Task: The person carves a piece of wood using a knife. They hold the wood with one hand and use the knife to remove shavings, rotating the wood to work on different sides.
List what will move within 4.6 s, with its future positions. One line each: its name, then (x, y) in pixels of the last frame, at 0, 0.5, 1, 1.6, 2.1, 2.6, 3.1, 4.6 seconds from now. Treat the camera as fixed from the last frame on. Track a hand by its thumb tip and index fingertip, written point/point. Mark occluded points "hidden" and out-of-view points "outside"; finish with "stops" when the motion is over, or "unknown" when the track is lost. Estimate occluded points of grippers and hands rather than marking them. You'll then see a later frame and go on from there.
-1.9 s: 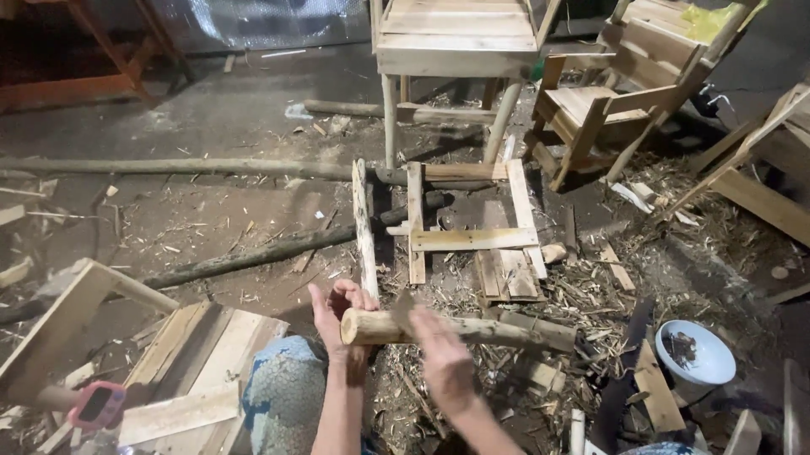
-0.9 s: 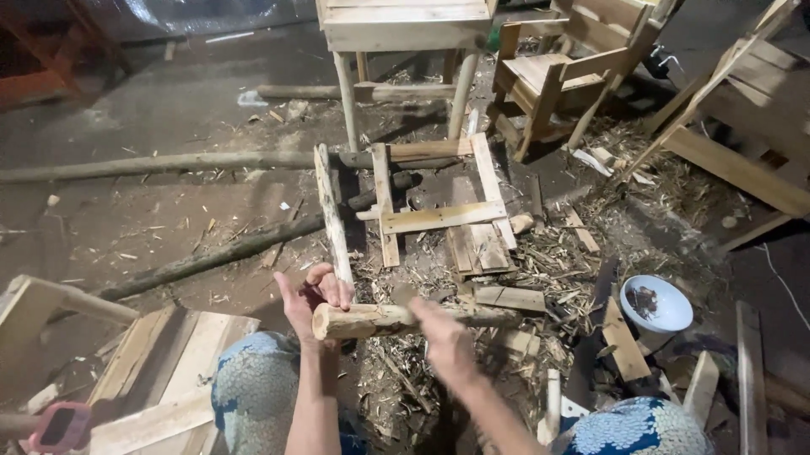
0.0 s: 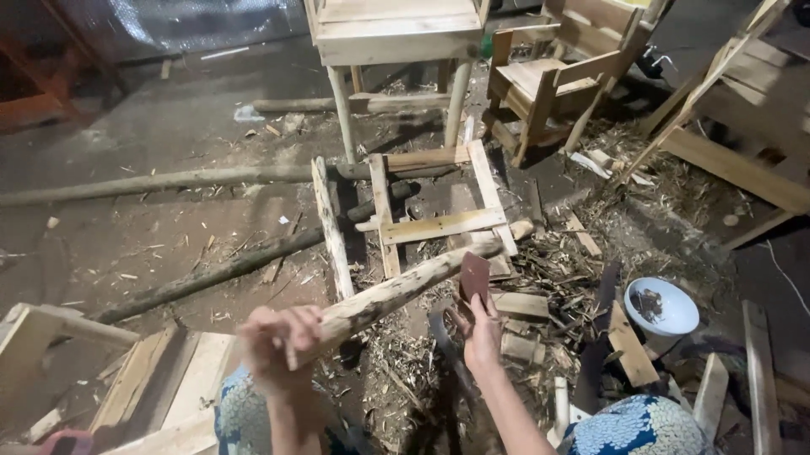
short peeled wooden log: (392, 294) (395, 294) (383, 296) (376, 298) (367, 297) (374, 298) stops
reddish-brown sandpaper piece: (475, 278) (451, 283) (462, 281) (421, 279) (404, 289) (397, 289) (385, 303) (356, 330)
left hand: (249, 331)/(283, 339) (296, 299)/(316, 327) (285, 299)/(305, 321) (292, 305)/(307, 322) (283, 302)/(300, 320) (288, 305)/(304, 326) (287, 303)/(303, 319) (277, 301)/(293, 321)
right hand: (475, 297)/(476, 282) (446, 301)/(458, 283) (459, 297)/(484, 286) (415, 286)/(406, 270) (415, 299)/(395, 275) (422, 297)/(392, 279) (395, 315)/(379, 285) (361, 332)/(343, 305)

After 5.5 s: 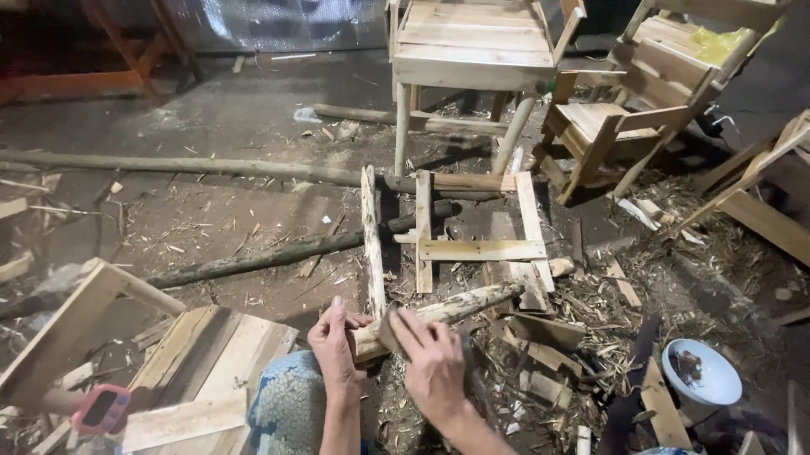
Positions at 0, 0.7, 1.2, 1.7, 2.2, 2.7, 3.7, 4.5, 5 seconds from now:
short peeled wooden log: (433, 317) (429, 320) (431, 325) (439, 325) (439, 320) (430, 322) (430, 297) (415, 321) (424, 314)
reddish-brown sandpaper piece: (392, 332) (459, 308) (436, 324) (390, 337) (392, 344) (441, 313) (478, 281) (503, 272) (514, 271)
left hand: (338, 302)/(351, 326) (337, 303)/(346, 324) (341, 304)/(354, 324) (344, 308)/(360, 331) (335, 306)/(351, 329) (332, 306)/(346, 325) (322, 308)/(340, 314) (303, 356)/(329, 356) (313, 338)/(336, 350)
right hand: (416, 342)/(393, 316) (478, 323)/(460, 295) (437, 315)/(421, 305) (407, 342)/(391, 320) (413, 348)/(391, 325) (446, 319)/(445, 295) (490, 293)/(480, 269) (513, 292)/(504, 266) (525, 286)/(518, 268)

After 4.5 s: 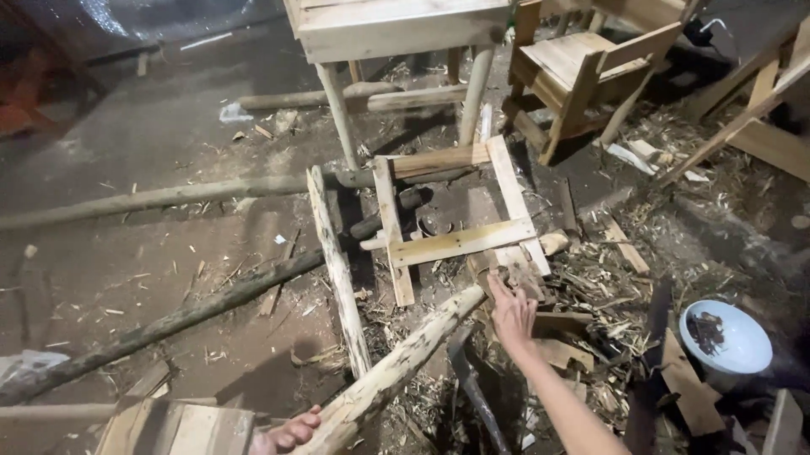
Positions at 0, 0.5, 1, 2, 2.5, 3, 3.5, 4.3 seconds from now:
short peeled wooden log: (395, 368) (402, 366) (394, 380) (387, 382) (376, 375) (389, 382) (395, 420) (387, 451)
reddish-brown sandpaper piece: (489, 281) (502, 270) (493, 301) (424, 339) (504, 341) (512, 357) (517, 371) (472, 355)
left hand: (266, 449)/(296, 443) (269, 434)/(299, 444) (270, 449)/outside (284, 443)/(281, 447) (306, 438)/(264, 420) (322, 443)/(279, 435) outside/(237, 441) outside
right hand: (504, 302)/(489, 274) (517, 286)/(506, 265) (499, 319)/(496, 286) (446, 353)/(422, 327) (502, 363)/(507, 330) (507, 376)/(517, 351) (515, 386)/(522, 359) (486, 376)/(473, 343)

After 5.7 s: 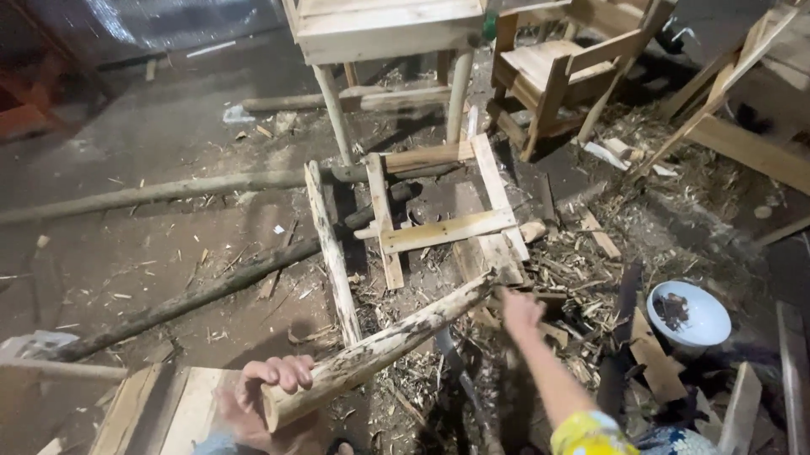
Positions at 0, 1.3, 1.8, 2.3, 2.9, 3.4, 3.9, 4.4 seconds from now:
short peeled wooden log: (380, 348) (377, 356) (374, 376) (370, 372) (377, 372) (378, 375) (379, 391) (378, 380)
reddish-brown sandpaper piece: (497, 296) (478, 290) (474, 302) (434, 318) (422, 319) (423, 323) (424, 326) (389, 349)
left hand: (285, 408)/(293, 374) (226, 389)/(274, 386) (223, 404)/(275, 401) (209, 405)/(266, 399) (220, 400)/(247, 384) (226, 390)/(247, 392) (252, 389)/(278, 378) (247, 388)/(280, 380)
right hand: (500, 299)/(501, 293) (492, 307)/(481, 284) (491, 311)/(455, 288) (459, 331)/(420, 308) (435, 337)/(425, 312) (439, 339)/(432, 322) (444, 334)/(423, 311) (415, 366)/(388, 342)

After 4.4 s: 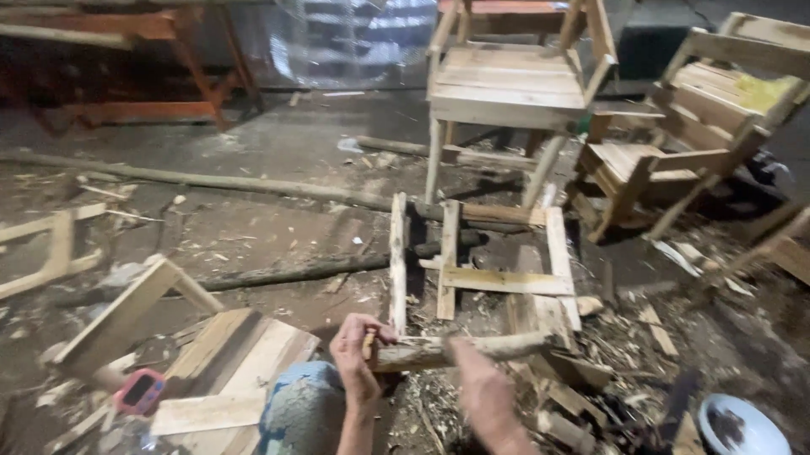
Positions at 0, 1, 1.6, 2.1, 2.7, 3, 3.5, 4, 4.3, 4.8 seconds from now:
short peeled wooden log: (453, 350) (467, 350) (459, 353) (469, 346) (459, 344) (463, 345) (458, 347) stops
reddish-brown sandpaper piece: (453, 344) (445, 350) (470, 335) (440, 354) (444, 347) (434, 349) (447, 343) (509, 338) (478, 344) (512, 343)
left hand: (357, 321)/(378, 326) (363, 328)/(384, 334) (339, 333)/(370, 333) (358, 335)/(388, 338) (362, 324)/(397, 336) (359, 326)/(390, 341) (356, 326)/(384, 341) stops
right hand: (471, 366)/(454, 338) (467, 374)/(452, 339) (475, 351)/(466, 324) (466, 378)/(445, 343) (465, 369)/(447, 341) (449, 358)/(431, 341) (458, 357)/(439, 349) (523, 352)/(504, 328) (492, 366)/(478, 339) (528, 369)/(514, 332)

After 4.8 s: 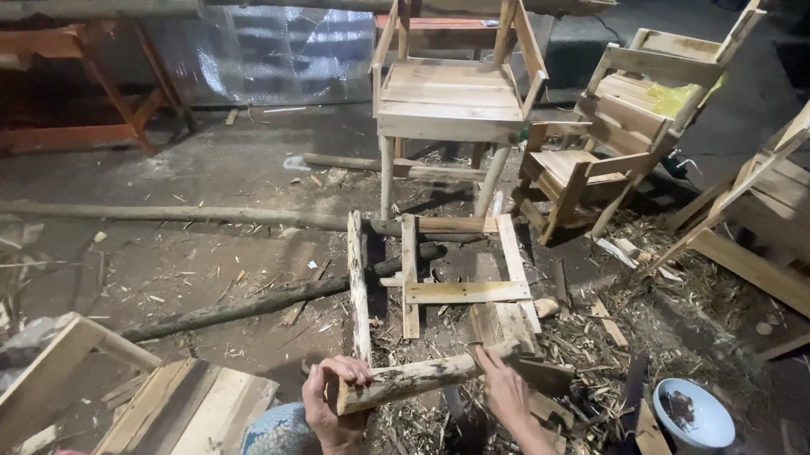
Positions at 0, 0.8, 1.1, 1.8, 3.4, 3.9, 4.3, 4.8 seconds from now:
reddish-brown sandpaper piece: (480, 356) (472, 364) (407, 377) (461, 361) (503, 345) (491, 336) (458, 342) (461, 356)
left hand: (318, 370)/(346, 381) (300, 379)/(317, 377) (291, 379)/(320, 376) (292, 375)/(320, 376) unknown
right hand: (497, 380)/(481, 346) (485, 387)/(474, 354) (425, 396)/(404, 369) (471, 367)/(455, 349) (514, 369)/(511, 339) (498, 351)/(492, 324) (477, 360)/(461, 333) (476, 388)/(468, 346)

